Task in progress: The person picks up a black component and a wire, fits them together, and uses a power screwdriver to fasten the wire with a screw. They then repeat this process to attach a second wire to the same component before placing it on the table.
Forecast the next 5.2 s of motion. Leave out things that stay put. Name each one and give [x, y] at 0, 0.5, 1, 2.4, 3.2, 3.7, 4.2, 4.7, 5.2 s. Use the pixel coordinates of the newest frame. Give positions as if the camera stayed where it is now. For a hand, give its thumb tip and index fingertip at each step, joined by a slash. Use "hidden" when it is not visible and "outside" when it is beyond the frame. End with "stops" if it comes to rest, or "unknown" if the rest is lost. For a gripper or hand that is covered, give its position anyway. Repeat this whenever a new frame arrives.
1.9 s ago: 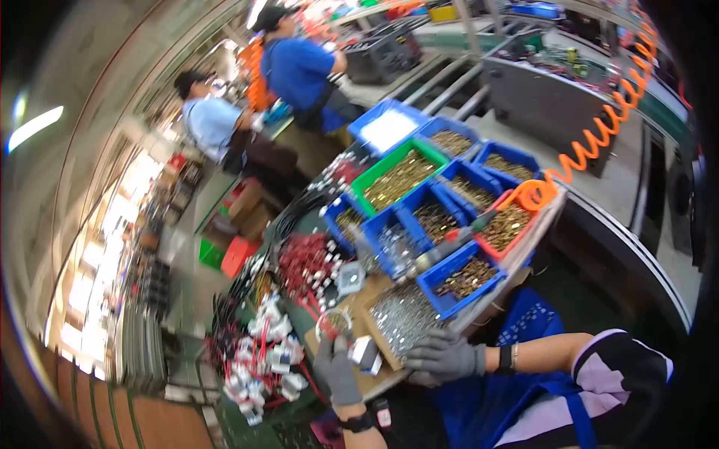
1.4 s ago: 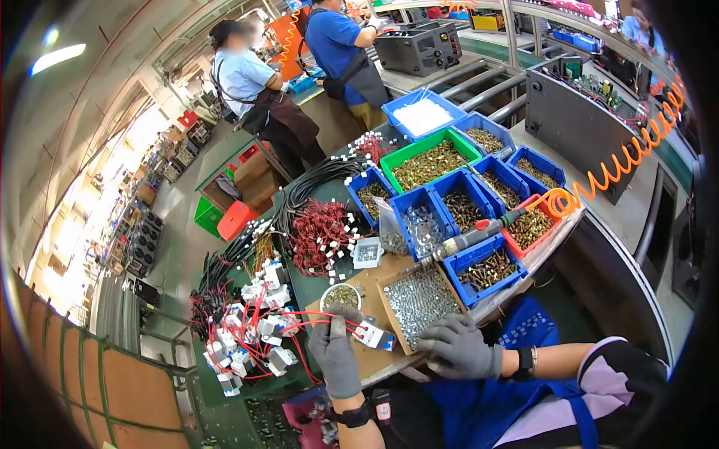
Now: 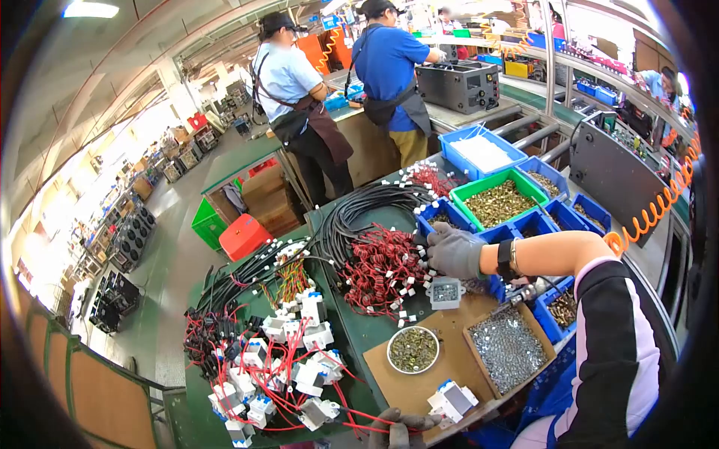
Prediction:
white circuit breaker with red wires: [452, 402] [446, 398] [473, 399] [469, 400] [473, 400] [461, 400] [501, 404] [503, 401] [506, 399]
black terminal block: hidden hidden hidden hidden hidden hidden [512, 315] [548, 329] [530, 346]
small clear plastic box of fasteners: [445, 293] [445, 293] [444, 297] [440, 297] [463, 304] stops
left hand: [396, 423]/[395, 410] [396, 423]/[393, 407] [433, 406]/[425, 387] [421, 402]/[413, 382] [429, 399]/[422, 379] [410, 398]/[407, 383] [489, 373]/[484, 351] [560, 356]/[555, 334] [505, 360]/[496, 352]
right hand: [441, 266]/[437, 263] [431, 273]/[431, 265] [446, 279]/[439, 271] [458, 296]/[447, 284] [451, 272]/[443, 265] [444, 271]/[440, 263] [534, 300]/[526, 309] [561, 336]/[549, 336] [548, 358]/[530, 337]

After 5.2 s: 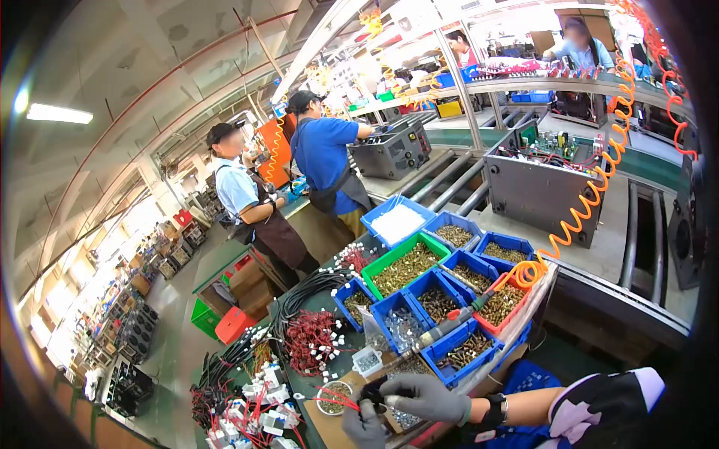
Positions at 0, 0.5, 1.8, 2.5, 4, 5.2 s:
black terminal block: [375, 392] [364, 383] [362, 360] [388, 385] [385, 354] [348, 387]
left hand: [369, 401]/[368, 395] [345, 397]/[355, 389] [366, 390]/[377, 381] [318, 393]/[327, 379] [394, 376]/[404, 377] [357, 403]/[351, 395]
right hand: [391, 402]/[383, 385] [376, 383]/[373, 377] [382, 357]/[370, 350] [396, 396]/[390, 378] [394, 342]/[386, 349] [354, 372]/[357, 371]

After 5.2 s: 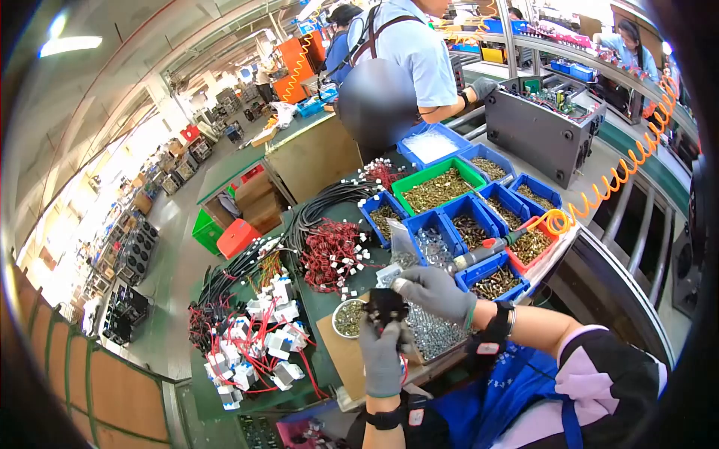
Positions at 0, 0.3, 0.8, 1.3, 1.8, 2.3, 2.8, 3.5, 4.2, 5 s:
white circuit breaker with red wires: [401, 368] [384, 374] [380, 370] [381, 369] [384, 369] [385, 368] [384, 368] [378, 368] [380, 368] [386, 370]
black terminal block: [386, 304] [336, 328] [335, 323] [340, 320] [347, 315] [344, 315] [342, 314] [327, 326] [331, 322] [339, 321]
left hand: [394, 324]/[386, 314] [348, 340]/[337, 332] [349, 334]/[340, 328] [351, 332]/[344, 326] [360, 329]/[353, 320] [360, 326]/[351, 317] [358, 326]/[350, 319] [342, 335]/[333, 331] [345, 332]/[335, 327] [357, 329]/[345, 325]
right hand: [398, 286]/[396, 286] [394, 293]/[391, 287] [388, 289]/[384, 283] [391, 283]/[383, 279] [375, 275]/[375, 261] [359, 322]/[347, 310] [363, 325]/[346, 309] [365, 312]/[353, 309] [357, 307]/[350, 305] [362, 330]/[362, 323]

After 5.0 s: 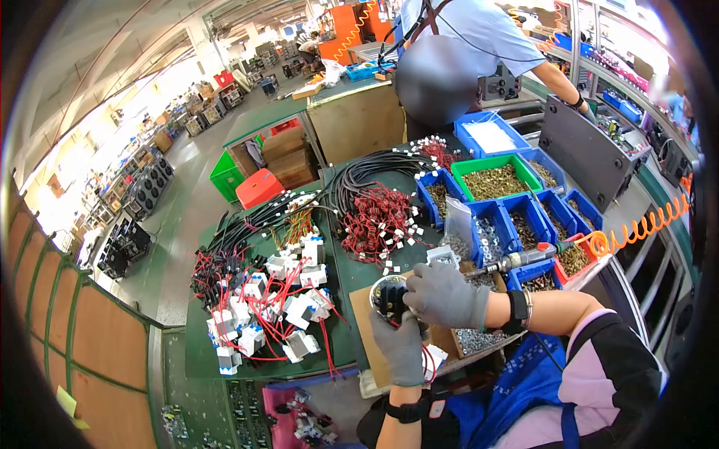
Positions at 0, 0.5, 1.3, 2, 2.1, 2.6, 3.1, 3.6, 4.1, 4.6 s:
black terminal block: [392, 299] [398, 296] [408, 295] [415, 290] [413, 290] [411, 292] [413, 295] [413, 299] [422, 293] [426, 294]
left hand: [409, 311]/[396, 304] [411, 311]/[404, 304] [418, 311]/[410, 305] [430, 306]/[421, 290] [423, 306]/[415, 290] [424, 308]/[410, 293] [424, 307]/[411, 292] [427, 308]/[414, 295] [435, 305]/[422, 296] [440, 307]/[430, 299]
right hand: [417, 312]/[420, 304] [446, 311]/[434, 303] [479, 309]/[477, 305] [433, 298]/[429, 285] [433, 298]/[430, 286] [432, 305]/[426, 291] [430, 302]/[420, 281] [431, 307]/[419, 291] [443, 312]/[428, 294] [442, 313]/[435, 298]

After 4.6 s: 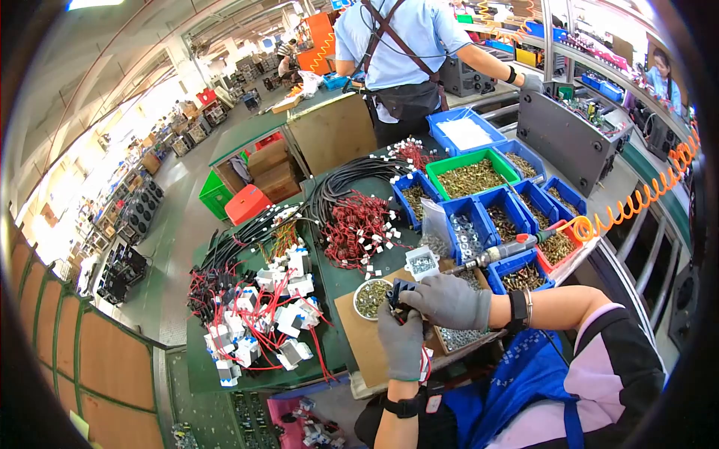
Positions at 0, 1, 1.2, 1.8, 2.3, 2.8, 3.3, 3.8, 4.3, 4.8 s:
pneumatic screwdriver with orange coiled hose: [510, 248] [510, 248] [510, 248] [510, 248] [510, 248] [510, 248] [510, 248] [515, 247] [514, 218] [439, 227]
right hand: [419, 312]/[410, 298] [417, 308]/[404, 296] [417, 308]/[402, 295] [422, 313]/[412, 301] [422, 312]/[409, 299] [423, 316]/[415, 301] [438, 306]/[430, 282] [563, 218]/[559, 226] [554, 171]/[543, 182] [434, 242]/[461, 195]

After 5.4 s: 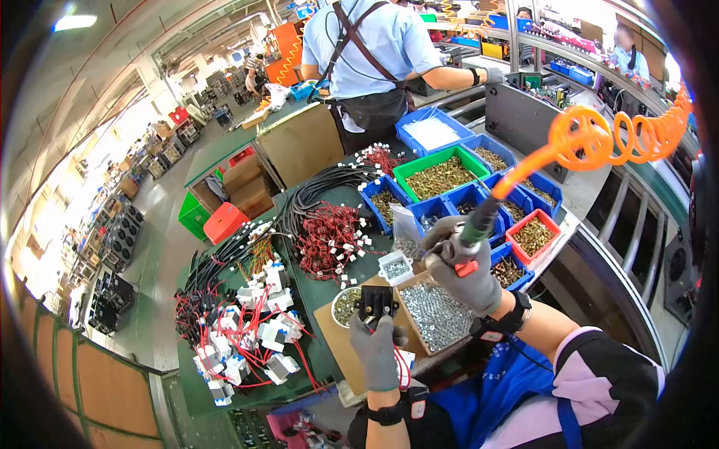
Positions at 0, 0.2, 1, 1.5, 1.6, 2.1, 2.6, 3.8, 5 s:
black terminal block: [376, 301] [385, 301] [386, 299] [387, 300] [387, 301] [365, 297] [374, 299] [402, 298] [401, 297]
pneumatic screwdriver with orange coiled hose: [463, 247] [483, 267] [471, 284] [458, 284] [458, 283] [472, 254] [448, 222] [468, 227] [468, 227]
left hand: [387, 317]/[378, 309] [395, 317]/[388, 310] [396, 314]/[391, 312] [399, 316]/[389, 306] [397, 315]/[386, 305] [378, 313]/[369, 305] [383, 315]/[374, 308] [414, 318]/[402, 306] [386, 320]/[396, 322]
right hand: [432, 260]/[433, 239] [443, 275]/[451, 243] [430, 295]/[433, 259] [420, 295]/[419, 278] [419, 294]/[420, 276] [493, 225]/[474, 216] [468, 200]/[462, 208] [422, 287]/[403, 287] [407, 288]/[390, 286]

